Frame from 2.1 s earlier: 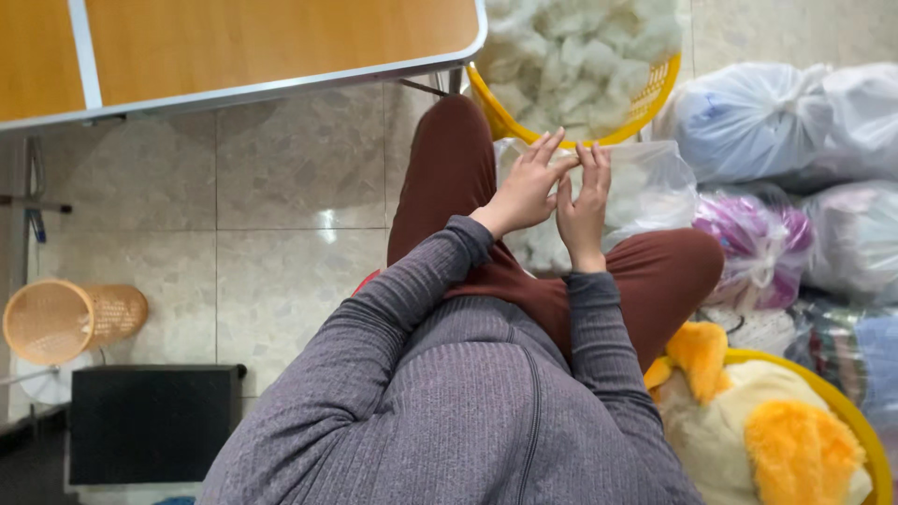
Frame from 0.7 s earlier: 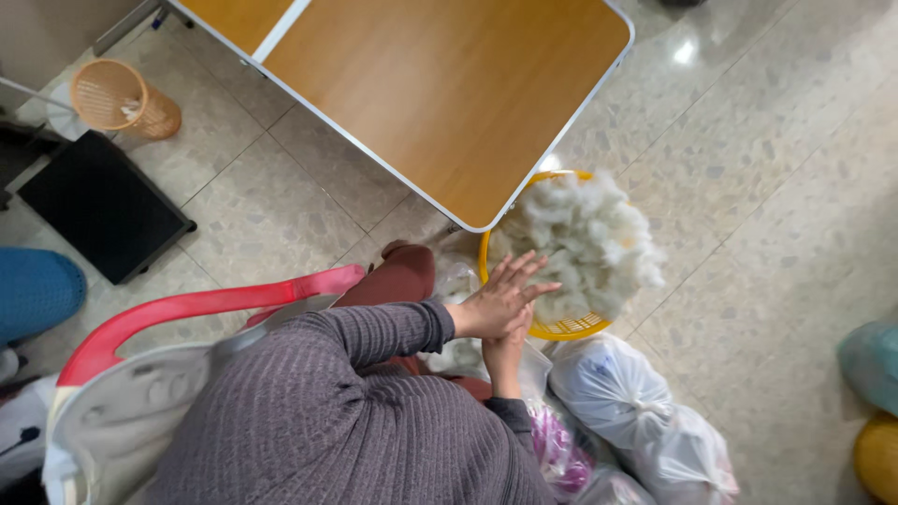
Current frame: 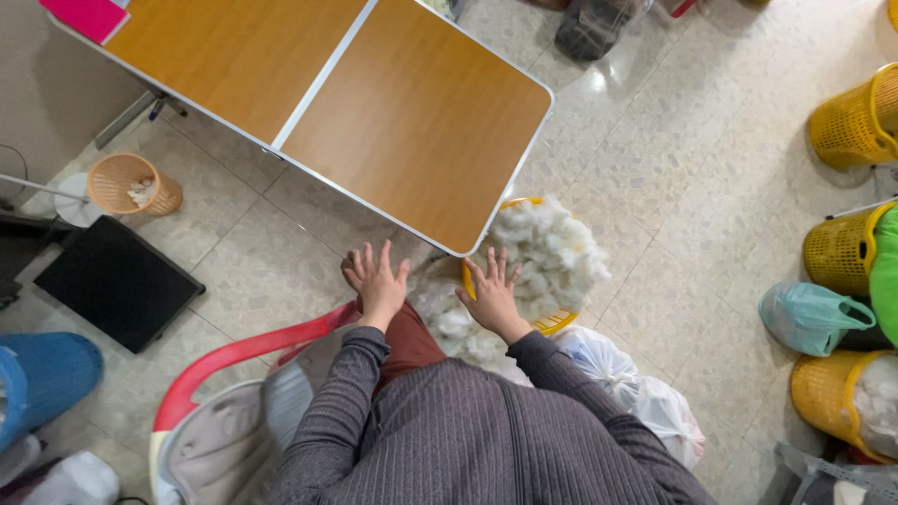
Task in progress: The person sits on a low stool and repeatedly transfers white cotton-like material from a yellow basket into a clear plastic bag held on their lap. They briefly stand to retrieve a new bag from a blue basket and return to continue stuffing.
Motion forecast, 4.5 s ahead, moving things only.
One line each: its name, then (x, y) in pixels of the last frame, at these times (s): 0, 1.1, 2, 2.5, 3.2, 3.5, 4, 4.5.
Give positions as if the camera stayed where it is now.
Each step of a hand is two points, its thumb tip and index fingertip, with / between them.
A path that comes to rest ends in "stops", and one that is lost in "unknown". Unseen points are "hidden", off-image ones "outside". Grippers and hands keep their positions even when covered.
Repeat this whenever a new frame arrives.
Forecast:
left hand: (407, 263)/(386, 240) (177, 186)/(146, 166) (2, 256)/outside outside outside outside outside outside
right hand: (456, 292)/(469, 258) (227, 130)/(219, 104) (20, 145)/outside outside outside outside outside outside

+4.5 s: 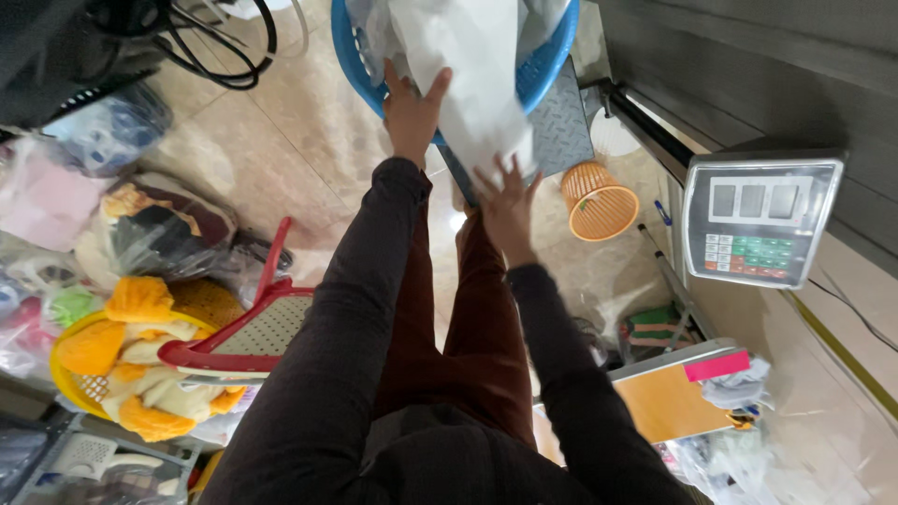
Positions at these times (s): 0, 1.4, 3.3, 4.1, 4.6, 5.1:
white plastic bag: (467, 77) (519, 210) (550, 133) stops
black plastic bag: hidden hidden hidden (495, 114) (514, 138) (518, 162)
large clear plastic bag: hidden (462, 62) (462, 62) (462, 62) (462, 62) (425, 61)
left hand: (442, 83)/(394, 63) (476, 126)/(469, 109) (483, 38)/(492, 36) (510, 186)/(499, 174) (538, 195)/(524, 186) (457, 98)/(455, 61)
right hand: (481, 195)/(475, 172) (522, 274)/(528, 263) (528, 155)/(527, 139) (517, 178)/(525, 182) (533, 242)/(543, 227) (549, 272)/(544, 254)

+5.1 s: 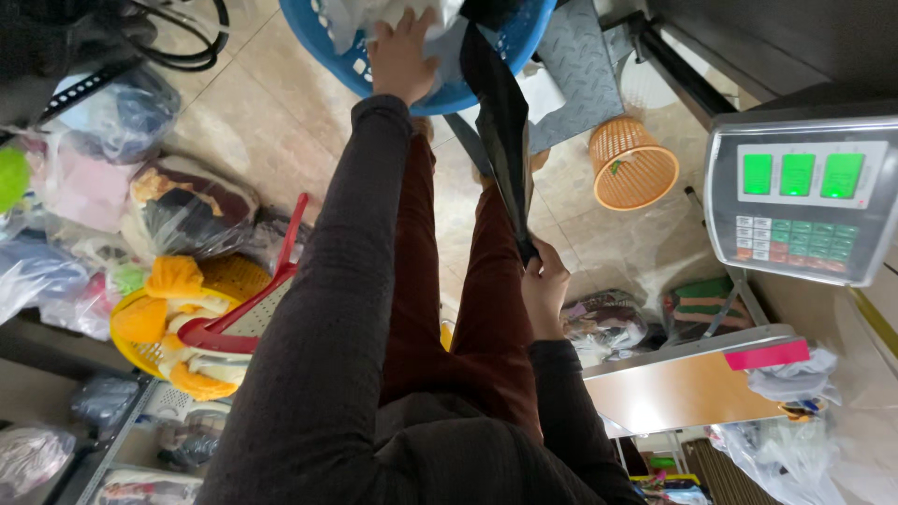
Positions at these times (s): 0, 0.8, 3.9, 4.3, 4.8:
black plastic bag: (502, 133) (526, 215) (587, 253) (589, 256) (623, 260)
large clear plastic bag: (386, 17) (282, 35) (555, 205) (580, 187) (605, 207)
long clear plastic bag: hidden hidden (411, 51) (462, 203) (514, 249)
left hand: (431, 58)/(424, 13) (278, 77)/(274, 62) (471, 42)/(470, 42) (532, 269)/(520, 269) (501, 116)/(489, 100)
right hand: (540, 262)/(534, 242) (531, 258)/(518, 236) (522, 251)/(587, 229) (516, 278)/(537, 246) (563, 251)/(582, 260)

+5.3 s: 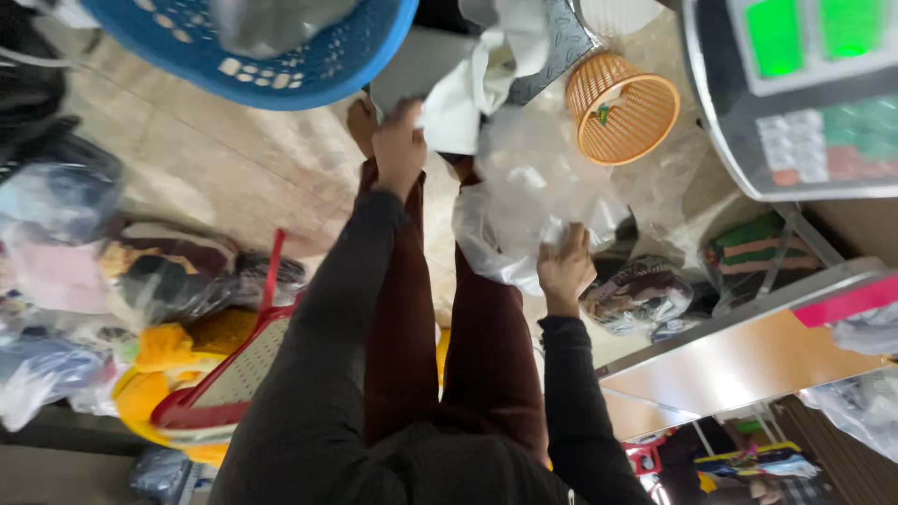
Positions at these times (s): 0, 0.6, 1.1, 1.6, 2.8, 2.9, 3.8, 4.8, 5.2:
white plastic bag: (474, 84) (500, 282) (631, 404) (665, 300) (377, 34) (377, 34) (377, 34) hidden hidden
black plastic bag: (620, 238) (607, 252) (627, 438) (573, 433) stops
large clear plastic bag: (544, 182) (590, 190) (661, 413) (642, 414) (642, 414) (642, 414) (642, 414) (656, 467) (658, 477)
long clear plastic bag: (488, 245) (517, 354) (605, 383) (684, 409) (574, 207) (595, 258) outside outside (750, 467)
left hand: (414, 126)/(420, 99) (440, 361)/(442, 334) (617, 486)/(643, 481) (647, 434)/(683, 433) (539, 296)/(556, 269) (556, 297)/(572, 274) outside outside (714, 460)/(722, 455)
right hand: (548, 242)/(566, 229) (617, 404)/(653, 397) outside (644, 448)/(677, 459) (524, 211)/(522, 203) (553, 255)/(551, 243) outside (653, 489)/(651, 492) (641, 481)/(624, 484)

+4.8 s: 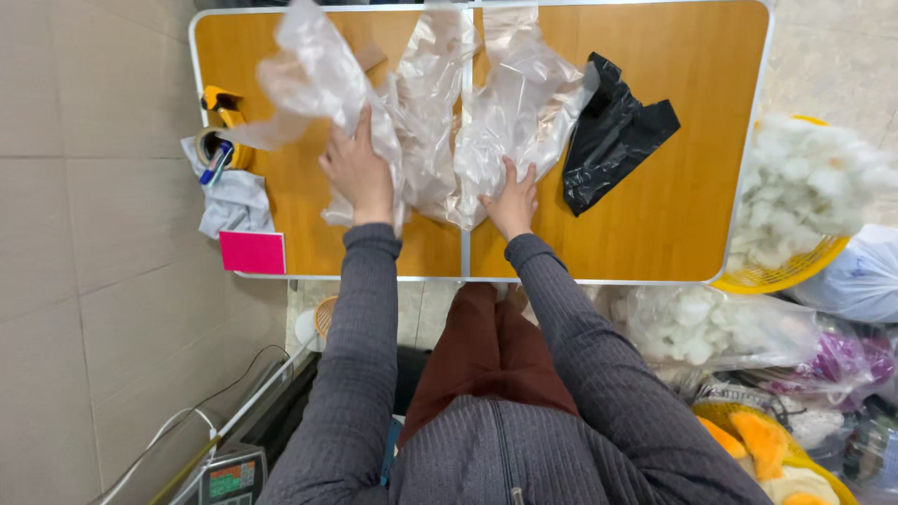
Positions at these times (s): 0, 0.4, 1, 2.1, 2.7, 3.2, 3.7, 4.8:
black plastic bag: (612, 132) (612, 132) (591, 138) (784, 169) (845, 305) outside hidden hidden
large clear plastic bag: (505, 123) (514, 111) (557, 100) (835, 241) outside outside hidden hidden
long clear plastic bag: (326, 98) (379, 116) (468, 121) (820, 211) outside outside hidden hidden
left hand: (371, 140)/(354, 97) (418, 126)/(409, 116) (560, 160)/(503, 133) (751, 257)/(736, 254) outside outside outside (861, 367)/(880, 349)
right hand: (482, 200)/(510, 159) (499, 191)/(550, 156) (514, 179)/(544, 153) (795, 282)/(796, 267) outside outside outside (824, 404)/(810, 391)

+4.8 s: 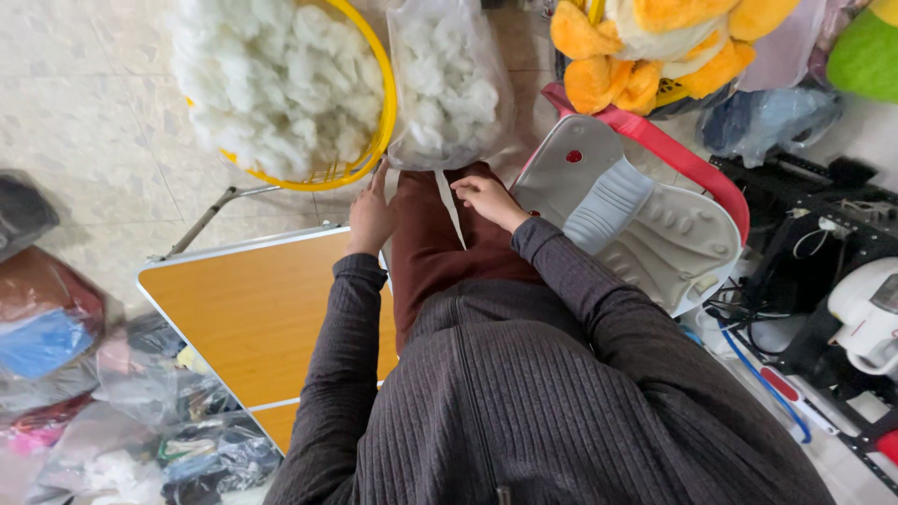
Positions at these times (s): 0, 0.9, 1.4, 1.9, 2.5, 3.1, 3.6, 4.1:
clear bag of white stuffing: (446, 87) (446, 87) (446, 87) (446, 87) (432, 82) (438, 108) (465, 160) (464, 154)
left hand: (403, 194)/(382, 159) (357, 201)/(336, 173) (382, 221)/(366, 211) (422, 166)/(407, 181) (406, 158)/(400, 161) (399, 178)/(389, 175) (422, 224)/(415, 228) (434, 213)/(423, 213)
right hand: (460, 190)/(453, 188) (413, 196)/(410, 192) (429, 198)/(426, 197) (483, 57)/(486, 43) (449, 24)/(461, 19) (446, 34)/(454, 17) (473, 88)/(466, 73) (474, 84)/(472, 64)

